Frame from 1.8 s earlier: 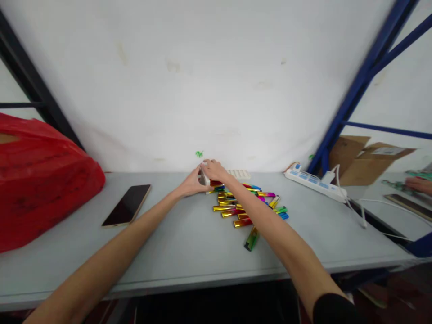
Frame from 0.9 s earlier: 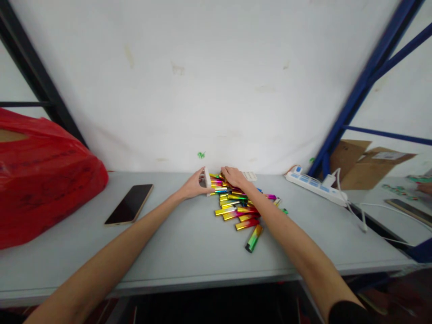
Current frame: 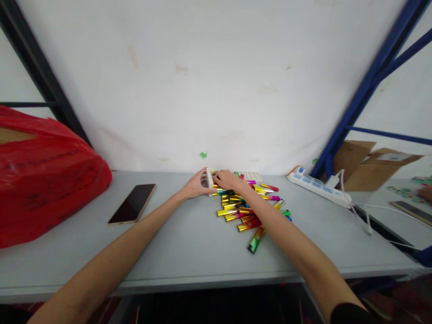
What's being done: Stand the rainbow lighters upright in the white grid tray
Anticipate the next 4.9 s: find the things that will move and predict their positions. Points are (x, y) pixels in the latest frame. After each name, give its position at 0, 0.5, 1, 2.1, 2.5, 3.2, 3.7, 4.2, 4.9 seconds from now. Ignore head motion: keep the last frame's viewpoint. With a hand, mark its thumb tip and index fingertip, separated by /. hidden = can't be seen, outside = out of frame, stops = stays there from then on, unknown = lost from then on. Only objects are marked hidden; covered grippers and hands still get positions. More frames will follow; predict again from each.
white grid tray: (209, 180) (209, 183) (207, 184) (202, 185) (202, 185) (201, 178) (201, 179) (199, 179) (216, 175)
bunch of rainbow lighters: (225, 188) (225, 188) (226, 191) (238, 197) (242, 197) (244, 202) (249, 203) stops
left hand: (217, 192)/(210, 167) (215, 194)/(213, 170) (213, 195)/(212, 170) (206, 195)/(210, 173) (205, 195)/(209, 174) (205, 184)/(199, 172) (194, 184)/(197, 181) (192, 181)/(193, 180) (209, 178)/(208, 180)
right hand: (212, 178)/(212, 178) (220, 177)/(220, 176) (218, 184)/(219, 185) (210, 195)/(209, 190) (206, 197)/(204, 190) (225, 181)/(224, 179) (257, 182)/(254, 179) (257, 185)/(256, 184) (261, 179)/(260, 177)

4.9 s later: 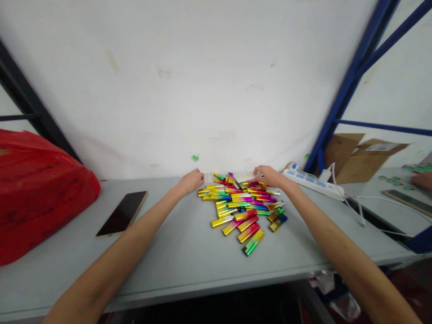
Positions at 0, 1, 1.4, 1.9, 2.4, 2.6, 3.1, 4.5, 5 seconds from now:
white grid tray: (210, 177) (201, 178) stops
white grid tray: (244, 176) (187, 214) (197, 210) (205, 204) (201, 204) (196, 205) (211, 206) stops
gold and silver lighter: hidden hidden hidden (245, 191) (244, 180) (244, 182) (225, 183) (198, 195) (198, 194)
left hand: (203, 181)/(202, 183) (186, 228)/(186, 202) (196, 223)/(201, 202) (206, 219)/(209, 196) (192, 218)/(193, 200) (187, 218)/(189, 199) (206, 219)/(203, 200) stops
right hand: (255, 179)/(254, 177) (209, 210)/(202, 200) (241, 200)/(240, 196) (243, 196)/(243, 192) (241, 180)/(242, 178) (239, 172)/(242, 181) (222, 167)/(225, 185) (197, 196)/(198, 194) (204, 197)/(204, 190)

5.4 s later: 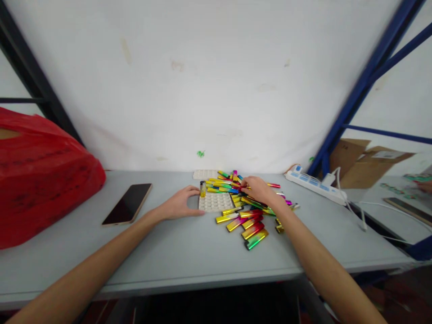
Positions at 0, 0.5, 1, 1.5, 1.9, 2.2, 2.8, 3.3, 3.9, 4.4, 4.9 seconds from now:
red and gold lighter: (246, 187) (248, 174) (240, 177) (233, 184) (220, 184) (209, 188) (204, 191) stops
blue and gold lighter: hidden hidden hidden hidden hidden hidden hidden hidden (246, 182) (247, 173) (242, 174)
right hand: (243, 188)/(242, 187) (245, 177)/(243, 174) (238, 167)/(237, 174) (225, 180)/(233, 192) (216, 185)/(220, 193) (207, 190)/(210, 195) (214, 188)/(217, 188) (243, 184)/(244, 184) (244, 181)/(246, 181) (249, 175)/(249, 173) (232, 171)/(235, 174)

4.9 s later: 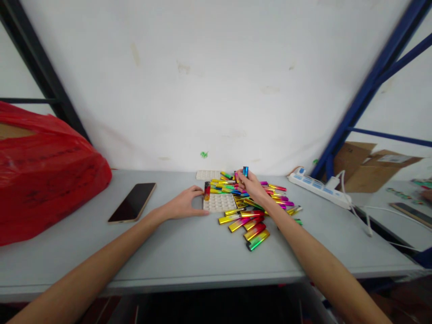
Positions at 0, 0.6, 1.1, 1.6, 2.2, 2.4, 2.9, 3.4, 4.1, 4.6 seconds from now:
blue and gold lighter: (246, 176) (238, 184) (223, 186) (211, 193) (208, 192) stops
green and gold lighter: (226, 175) (226, 175) (226, 175) (226, 175) (226, 175) (226, 175) (227, 175) (234, 176) (231, 187) (219, 192)
right hand: (236, 172)/(238, 175) (229, 178)/(236, 192) (218, 187)/(220, 193) (206, 198)/(210, 196) (205, 199)/(214, 200) (224, 177)/(226, 181) (232, 176)/(232, 173) (234, 167)/(235, 171) (224, 185)/(230, 194) (215, 188)/(220, 196)

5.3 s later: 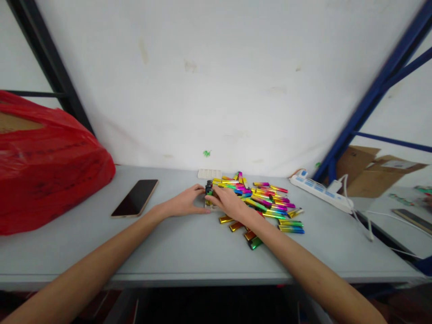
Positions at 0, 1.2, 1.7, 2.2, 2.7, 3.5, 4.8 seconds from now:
white grid tray: (213, 204) (222, 202) (222, 201) (222, 201) (222, 202) (216, 204) (222, 202)
magenta and gold lighter: hidden (259, 185) (253, 175) (243, 180) (239, 186) (220, 193) (206, 198)
right hand: (205, 198)/(210, 197) (261, 184)/(260, 184) (251, 171)/(251, 174) (234, 175)/(235, 184) (231, 184)/(235, 193) (212, 196)/(220, 203) (247, 185)/(248, 183)

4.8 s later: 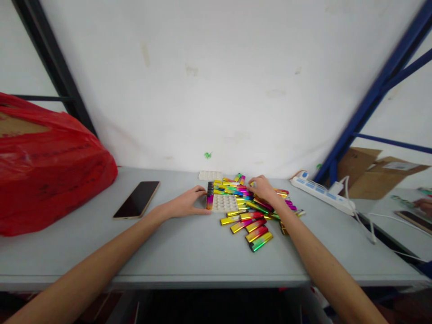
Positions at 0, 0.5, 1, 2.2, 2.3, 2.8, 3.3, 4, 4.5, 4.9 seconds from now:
gold and silver lighter: (252, 184) (252, 176) (247, 178) (234, 182) (237, 182) (235, 182) (220, 187) (215, 189) stops
right hand: (248, 187)/(249, 184) (253, 180)/(252, 176) (243, 171)/(242, 176) (228, 180)/(235, 191) (229, 179)/(240, 191) (229, 180)/(232, 190) (215, 188)/(219, 192) (225, 194)/(225, 192) (229, 182)/(231, 182) (230, 179)/(231, 185)

